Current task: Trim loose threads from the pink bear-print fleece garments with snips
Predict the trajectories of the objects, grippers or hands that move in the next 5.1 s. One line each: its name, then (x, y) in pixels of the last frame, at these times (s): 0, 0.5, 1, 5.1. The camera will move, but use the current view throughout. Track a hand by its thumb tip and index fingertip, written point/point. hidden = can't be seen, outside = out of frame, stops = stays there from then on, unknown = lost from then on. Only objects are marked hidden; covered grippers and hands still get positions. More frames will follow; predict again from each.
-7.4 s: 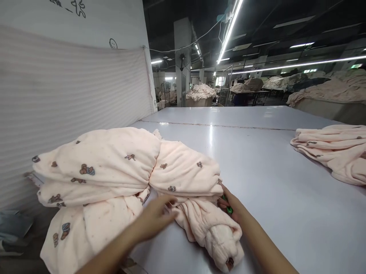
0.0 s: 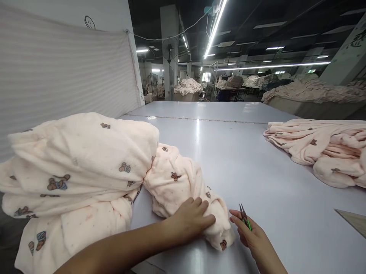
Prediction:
green-handled thread snips: (245, 218) (202, 211) (247, 225) hidden
pink bear-print fleece garment: (183, 190) (174, 186) (189, 207) (188, 205)
left hand: (214, 229)/(216, 223) (146, 157)/(143, 158) (163, 162)/(166, 156) (181, 219)/(180, 219)
right hand: (232, 212)/(229, 213) (184, 214)/(198, 190) (235, 223)/(223, 204) unknown

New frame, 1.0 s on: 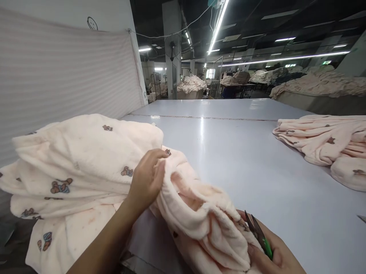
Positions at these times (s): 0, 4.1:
left hand: (166, 164)/(170, 158) (186, 225)/(185, 225)

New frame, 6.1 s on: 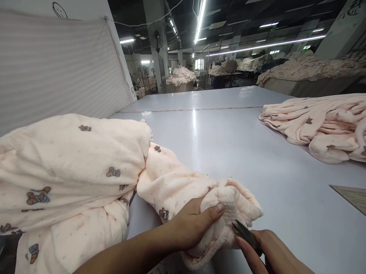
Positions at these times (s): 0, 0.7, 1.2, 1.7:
green-handled thread snips: hidden (234, 205) (231, 209) (232, 233)
pink bear-print fleece garment: (194, 205) (124, 166) (80, 142) (80, 142)
pink bear-print fleece garment: hidden (184, 189) (184, 189) (178, 202)

